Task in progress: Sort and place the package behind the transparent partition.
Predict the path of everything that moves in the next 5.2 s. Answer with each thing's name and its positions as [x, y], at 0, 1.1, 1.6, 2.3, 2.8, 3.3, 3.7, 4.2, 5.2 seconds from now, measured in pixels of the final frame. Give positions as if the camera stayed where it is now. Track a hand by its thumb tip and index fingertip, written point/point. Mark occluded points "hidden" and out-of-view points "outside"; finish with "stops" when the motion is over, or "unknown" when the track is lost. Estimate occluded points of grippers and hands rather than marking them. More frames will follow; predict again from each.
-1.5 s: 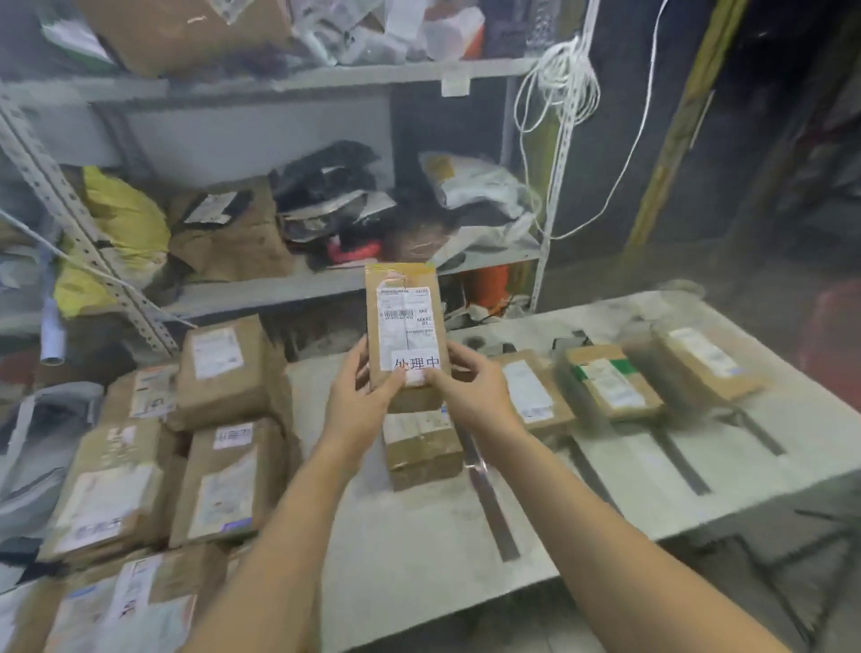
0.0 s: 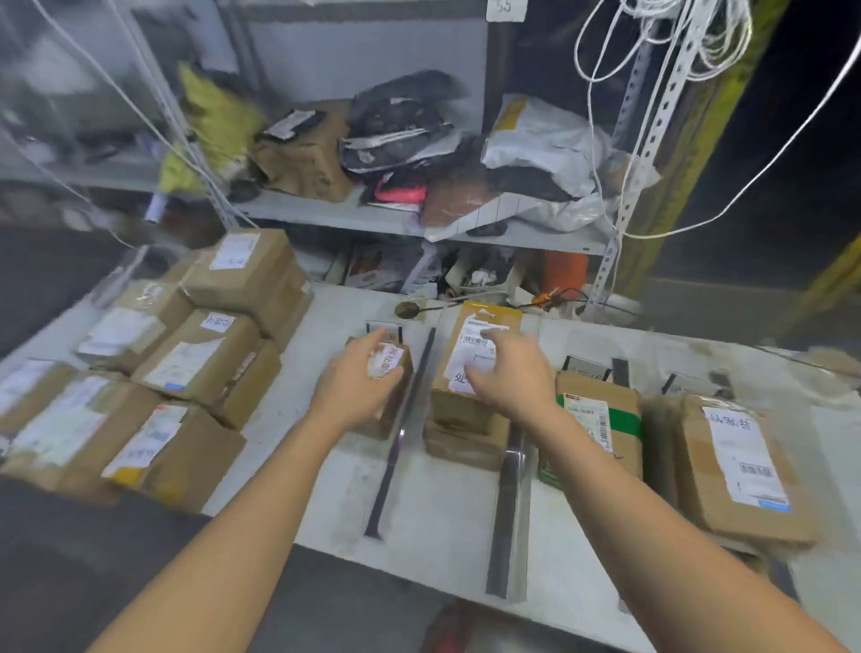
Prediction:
cardboard box with yellow tape: [476, 361] [458, 385] stops
cardboard box with torn label scraps: [132, 323] [132, 323] [132, 323] [120, 310] [80, 249] [164, 276] [358, 314] [485, 307] [479, 329]
left hand: [400, 365]/[380, 325] [16, 361]/[5, 317] [31, 304]/[39, 283] [89, 316]/[96, 308] [33, 264]/[37, 228] [101, 292]/[114, 244] [290, 339]/[310, 284] [446, 316]/[455, 279] [305, 343]/[277, 296]
right hand: [471, 361]/[483, 330] [143, 343]/[155, 333] [108, 314]/[131, 291] [84, 324]/[101, 303] [29, 266]/[45, 235] [100, 299]/[111, 262] [314, 344]/[353, 305] [473, 319]/[497, 293] [376, 309]/[386, 275]

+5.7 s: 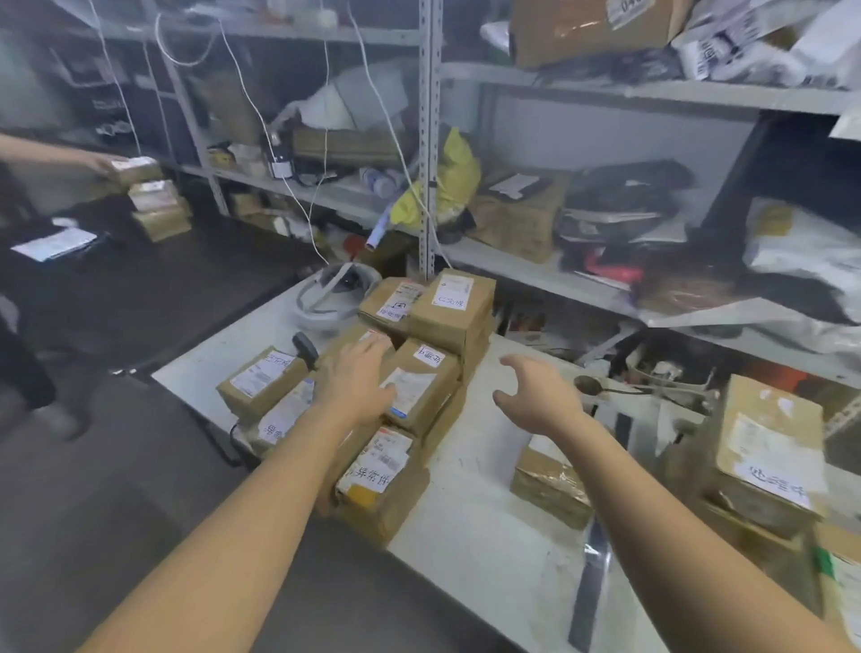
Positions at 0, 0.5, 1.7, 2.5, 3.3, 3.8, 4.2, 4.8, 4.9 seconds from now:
plain cardboard box labeled 已完成: [452, 307] [452, 307] [461, 289] [532, 356] outside outside outside outside outside
left hand: [394, 381]/[390, 338] [370, 333]/[368, 301] [438, 297]/[434, 283] [482, 373]/[486, 348] outside outside outside outside outside
right hand: [497, 386]/[502, 352] [454, 342]/[469, 320] [452, 301]/[468, 283] [499, 385]/[523, 363] outside outside outside outside outside

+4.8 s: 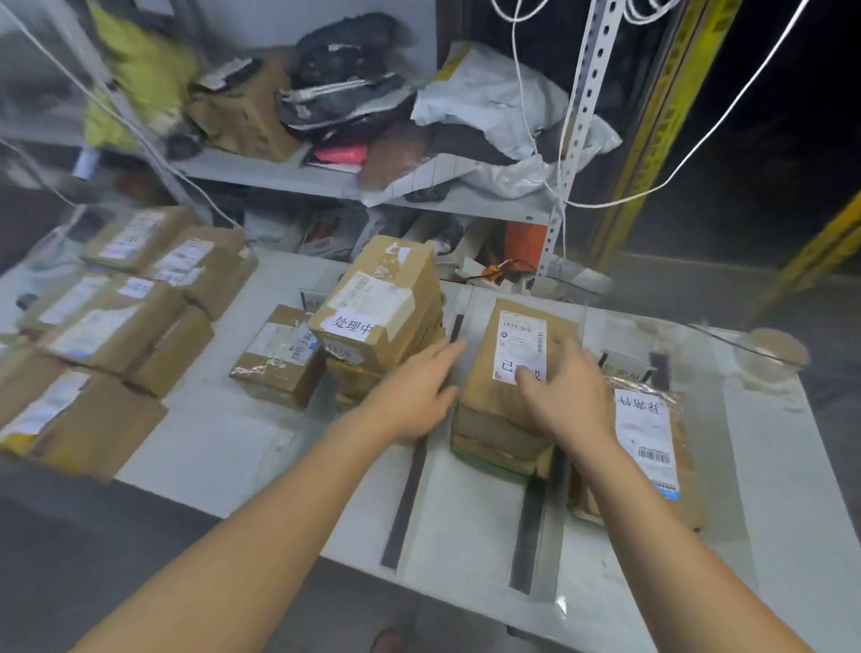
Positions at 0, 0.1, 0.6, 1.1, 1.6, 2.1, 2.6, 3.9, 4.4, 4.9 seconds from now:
plain cardboard box labeled 已完成: [518, 370] [514, 375] [476, 377] stops
cardboard box with blue-marked label (处理中): [114, 320] [114, 320] [114, 320] [114, 320] [114, 320] [118, 314] [105, 279] [350, 257] [374, 265] [379, 263]
left hand: [455, 383]/[461, 330] [422, 352]/[433, 306] [102, 337]/[93, 282] outside [53, 307]/[61, 288] [67, 314]/[86, 289] [36, 270]/[61, 236] [275, 248]/[293, 220] [305, 256]/[315, 223] [308, 249]/[319, 229]
right hand: [522, 369]/[551, 340] [478, 349]/[502, 310] [185, 334]/[208, 278] [74, 335]/[105, 290] [94, 316]/[118, 305] [92, 310]/[124, 298] [63, 278]/[107, 267] [313, 252]/[373, 237] [354, 255]/[405, 242] [367, 251]/[417, 228]

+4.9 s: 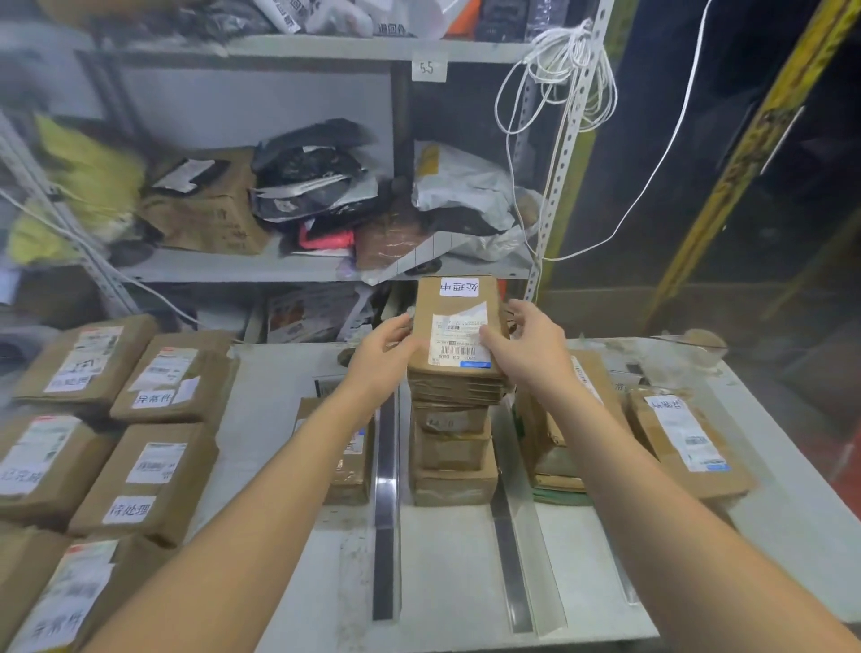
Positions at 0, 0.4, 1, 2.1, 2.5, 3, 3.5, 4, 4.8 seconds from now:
taped cardboard box labeled 待处理: [87, 361] [87, 361] [87, 361] [87, 361] [93, 361] [90, 358] [72, 317] [161, 339] [323, 408]
left hand: [426, 331]/[414, 312] [336, 336]/[319, 303] outside [5, 396]/[5, 375] [32, 385]/[36, 375] [12, 373]/[22, 345] outside [60, 380]/[63, 336] [261, 450]/[255, 404]
right hand: [483, 323]/[509, 297] [419, 332]/[402, 288] [126, 449]/[118, 399] [91, 377]/[117, 360] [65, 368]/[95, 365] [53, 386]/[95, 362] [10, 341]/[66, 320] [120, 382]/[157, 353] [310, 431]/[333, 414]

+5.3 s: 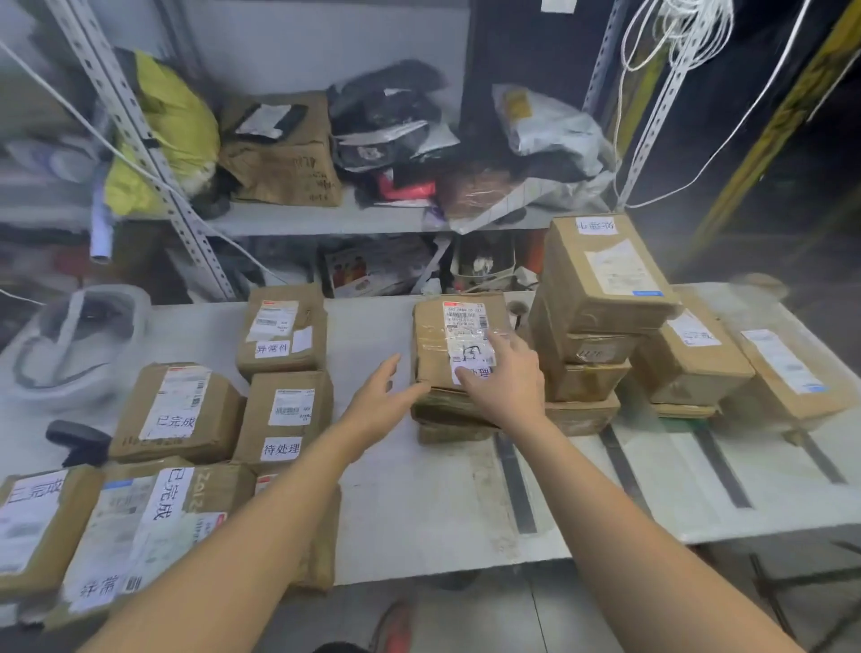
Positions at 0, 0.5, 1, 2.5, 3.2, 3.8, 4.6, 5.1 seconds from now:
cardboard box labeled 异常件: [282, 330] [282, 330] [282, 330] [299, 248] [635, 216] [845, 208] outside outside
left hand: [430, 379]/[399, 348] [300, 401]/[275, 344] [205, 348]/[200, 315] [280, 283]/[260, 233] [607, 252]/[556, 164] [845, 235]/[771, 183] outside/[836, 313] outside/[814, 325]
right hand: [460, 367]/[486, 334] [370, 377]/[371, 333] [313, 345]/[320, 314] [324, 292]/[332, 272] [662, 279]/[665, 250] outside outside outside

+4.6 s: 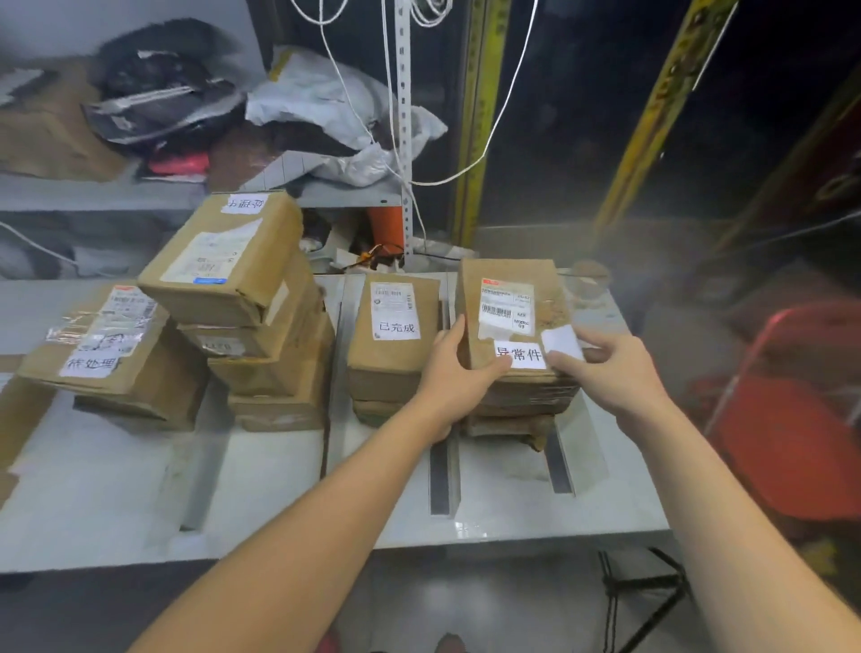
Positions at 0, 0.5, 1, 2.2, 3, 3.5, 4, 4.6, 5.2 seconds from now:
cardboard box labeled 异常件: [517, 330] [516, 339] [509, 346] stops
left hand: [511, 356]/[477, 308] [520, 380]/[468, 321] [332, 301]/[318, 244] outside outside outside outside outside outside
right hand: [551, 355]/[558, 328] [553, 371]/[565, 341] [411, 298]/[425, 266] outside outside outside outside outside outside

